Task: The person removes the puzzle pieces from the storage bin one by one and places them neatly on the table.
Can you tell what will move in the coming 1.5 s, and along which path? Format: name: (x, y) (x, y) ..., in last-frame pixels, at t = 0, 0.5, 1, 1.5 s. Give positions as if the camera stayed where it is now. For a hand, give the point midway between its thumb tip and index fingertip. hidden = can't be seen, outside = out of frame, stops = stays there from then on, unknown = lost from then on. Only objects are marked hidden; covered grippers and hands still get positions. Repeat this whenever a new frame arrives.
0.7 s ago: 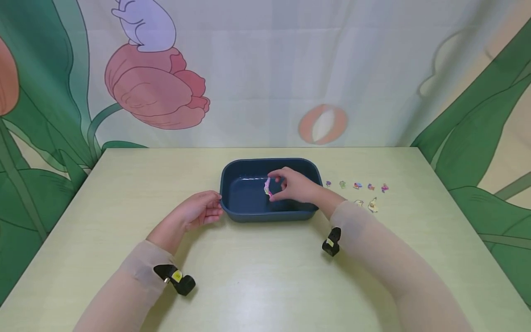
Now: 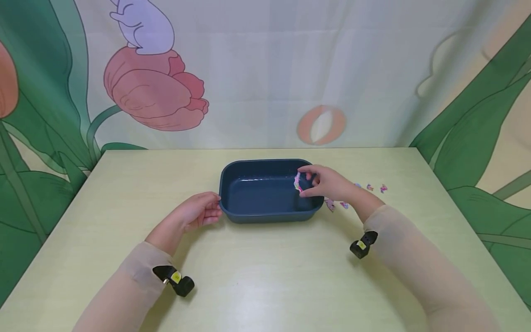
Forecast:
pink and white puzzle piece: (298, 183) (318, 188) (336, 192) (363, 198)
right hand: (296, 182) (315, 186) (332, 191) (356, 196)

